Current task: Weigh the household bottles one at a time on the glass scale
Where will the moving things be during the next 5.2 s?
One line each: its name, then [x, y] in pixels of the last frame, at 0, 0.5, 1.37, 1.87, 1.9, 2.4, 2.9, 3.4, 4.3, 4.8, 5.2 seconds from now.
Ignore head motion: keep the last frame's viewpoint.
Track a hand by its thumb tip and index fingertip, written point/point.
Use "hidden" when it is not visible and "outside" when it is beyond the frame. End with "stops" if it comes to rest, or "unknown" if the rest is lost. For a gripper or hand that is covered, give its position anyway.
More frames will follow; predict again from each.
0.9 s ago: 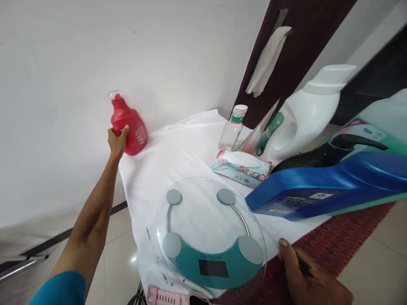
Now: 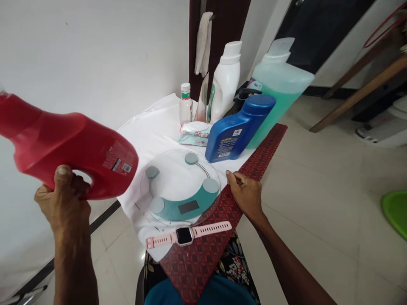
red detergent bottle: [76, 152] [156, 160] [164, 159] [145, 138] [144, 130] [162, 101] [169, 98] stops
blue oil bottle: [237, 133] [237, 133] [237, 133] [237, 133] [237, 133] [237, 133] [237, 133] [237, 130] [172, 161] stops
left hand: [74, 164]/[66, 188] [154, 168]/[142, 184] [161, 172]/[157, 178] [152, 143]/[138, 166] [150, 136]/[137, 160] [160, 95]/[159, 113] [173, 101]/[161, 105] [238, 138]/[223, 126] [177, 170]/[159, 162] [155, 178]/[142, 163] [173, 188]/[153, 169]

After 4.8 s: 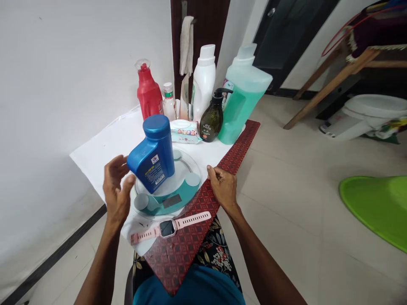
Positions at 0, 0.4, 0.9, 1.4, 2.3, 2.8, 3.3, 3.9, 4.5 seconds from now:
blue oil bottle: [153, 158] [153, 155] [101, 132] [80, 128] [80, 124] stops
pack of wet wipes: [184, 131] [184, 131] [184, 131] [184, 131] [188, 130] [168, 120] [167, 170] [161, 170] [129, 149]
left hand: [135, 173]/[125, 159] [155, 182]/[136, 165] [106, 147]/[95, 148] [86, 137]/[74, 139] [180, 140]/[179, 120] [163, 136]/[156, 119] [159, 184]/[156, 155] [135, 182]/[118, 164] [130, 162]/[113, 147]

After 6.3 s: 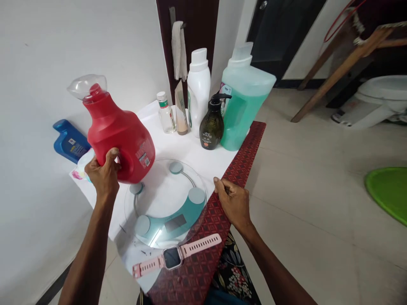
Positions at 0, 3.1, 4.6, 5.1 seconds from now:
red detergent bottle: [121, 140] [97, 118] stops
small clear bottle with white cap: [166, 113] [165, 108] [153, 174] [138, 167]
left hand: [114, 146]/[109, 163] [174, 113]/[163, 107] [140, 195]/[125, 175] [149, 171]/[134, 168]

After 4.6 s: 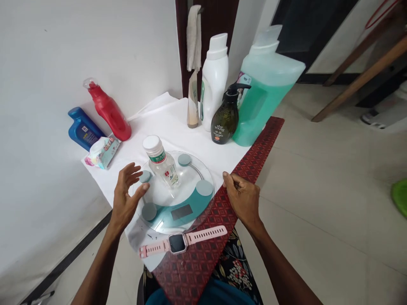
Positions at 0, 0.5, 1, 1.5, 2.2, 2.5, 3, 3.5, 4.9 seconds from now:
small clear bottle with white cap: [162, 164] [147, 156] [130, 139] [117, 126] stops
beige squeeze tube: [193, 102] [193, 102] [193, 102] [193, 102] [176, 97] [151, 131] [157, 153] [160, 154] hidden
left hand: [150, 182]/[135, 163] [158, 160]/[144, 157] unknown
right hand: [223, 173]/[226, 190] [223, 173]/[226, 190] [224, 171]/[226, 189] [226, 171]/[231, 190] [228, 171]/[235, 190] [225, 172]/[229, 190] [224, 172]/[226, 189] [224, 173]/[225, 189] [228, 171]/[235, 190]

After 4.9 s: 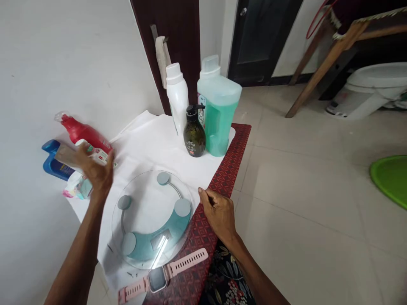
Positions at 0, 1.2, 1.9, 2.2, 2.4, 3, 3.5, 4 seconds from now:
dark green pump bottle: [195, 135] [126, 181] [131, 196] [131, 196] [135, 192] [115, 141] [110, 136] [113, 143]

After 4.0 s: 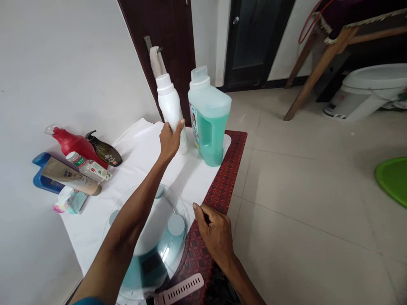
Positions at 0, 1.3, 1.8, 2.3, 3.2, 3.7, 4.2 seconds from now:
white detergent bottle: [170, 110] [108, 193] [111, 191] [122, 188] [53, 208] [67, 187] [71, 186]
left hand: [185, 118]/[177, 129] [70, 224]/[66, 243] unknown
right hand: [195, 204]/[202, 226] [191, 206]/[197, 224] [191, 209]/[197, 225] [186, 209]/[196, 224] [187, 208]/[196, 224] [182, 206]/[194, 226] [199, 154]/[223, 144]

